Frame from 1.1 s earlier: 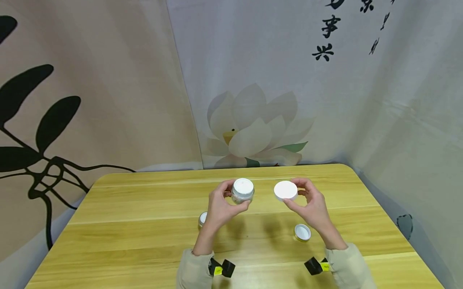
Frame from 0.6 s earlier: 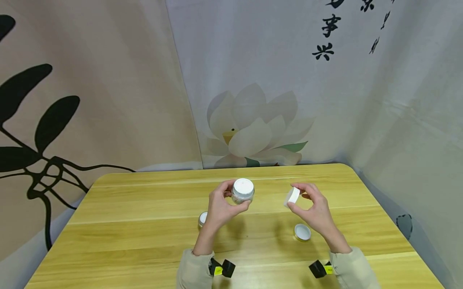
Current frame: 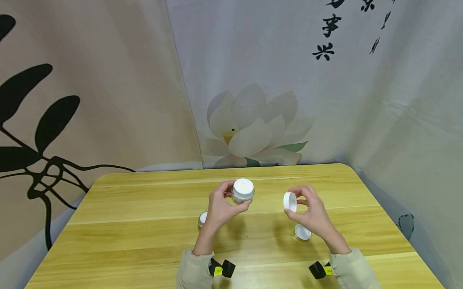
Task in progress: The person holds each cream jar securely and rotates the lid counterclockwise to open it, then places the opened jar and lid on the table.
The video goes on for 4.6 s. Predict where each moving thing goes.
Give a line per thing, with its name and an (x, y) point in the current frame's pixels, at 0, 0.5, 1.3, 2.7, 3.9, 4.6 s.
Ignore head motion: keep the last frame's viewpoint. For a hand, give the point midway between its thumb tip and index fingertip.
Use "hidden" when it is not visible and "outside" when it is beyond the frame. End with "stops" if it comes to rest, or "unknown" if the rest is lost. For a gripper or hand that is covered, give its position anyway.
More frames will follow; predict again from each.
larger glass cream jar: (243, 191) (243, 191) (243, 191) (241, 192) (234, 216) (237, 221)
larger white jar lid: (290, 202) (287, 208) (282, 223) (279, 229) stops
left hand: (240, 192) (240, 192) (240, 191) (238, 193) (231, 218) (232, 224)
right hand: (283, 202) (277, 207) (272, 221) (267, 230) stops

